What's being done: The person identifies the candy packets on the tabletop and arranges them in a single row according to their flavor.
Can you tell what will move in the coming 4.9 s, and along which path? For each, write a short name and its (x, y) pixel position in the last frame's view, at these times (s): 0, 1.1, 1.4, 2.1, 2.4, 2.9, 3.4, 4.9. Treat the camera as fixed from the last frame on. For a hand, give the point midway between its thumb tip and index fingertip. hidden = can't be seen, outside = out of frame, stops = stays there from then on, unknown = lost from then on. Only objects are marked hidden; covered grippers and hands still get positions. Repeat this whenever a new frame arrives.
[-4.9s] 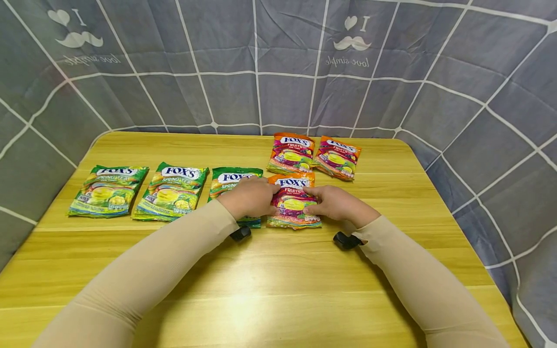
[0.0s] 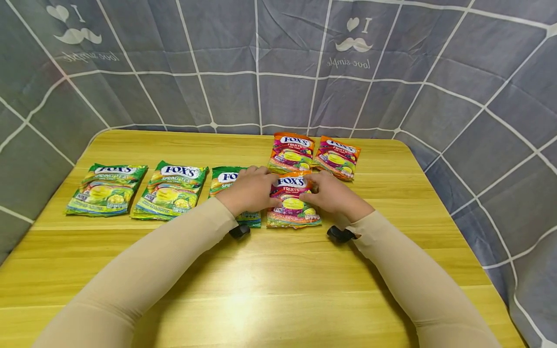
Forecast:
orange Fox's Fruits candy packet: (292, 154) (292, 154) (292, 154) (292, 154) (292, 154) (292, 153) (293, 152) (339, 192)
left hand: (278, 191) (277, 192) (277, 191) (277, 186) (279, 175) (276, 164) (283, 160) (329, 194)
right hand: (298, 189) (296, 183) (296, 183) (298, 174) (300, 166) (300, 156) (299, 152) (346, 187)

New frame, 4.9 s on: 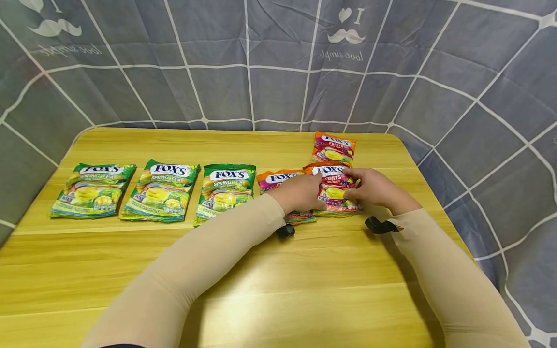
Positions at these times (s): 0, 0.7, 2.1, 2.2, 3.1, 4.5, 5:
orange Fox's Fruits candy packet: (333, 188) (341, 196) stops
orange Fox's Fruits candy packet: (333, 151) (333, 151) (333, 151) (333, 151) (333, 151) (336, 151) (341, 134)
left hand: (323, 190) (332, 197) (328, 197) (328, 197) (328, 197) (323, 156) (326, 137)
right hand: (341, 182) (350, 194) (349, 194) (349, 194) (349, 194) (342, 152) (347, 134)

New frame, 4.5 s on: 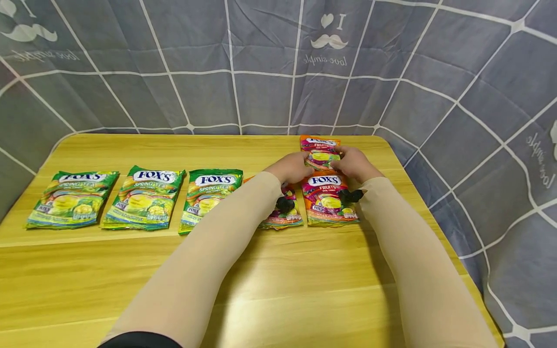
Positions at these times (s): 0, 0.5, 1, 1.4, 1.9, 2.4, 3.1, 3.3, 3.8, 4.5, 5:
orange Fox's Fruits candy packet: (321, 154) (326, 138) (338, 133) (352, 151) (366, 178) (369, 193) stops
left hand: (310, 159) (312, 141) (323, 136) (338, 148) (352, 176) (357, 195) (361, 198) stops
right hand: (329, 154) (334, 137) (348, 131) (363, 148) (376, 174) (378, 190) stops

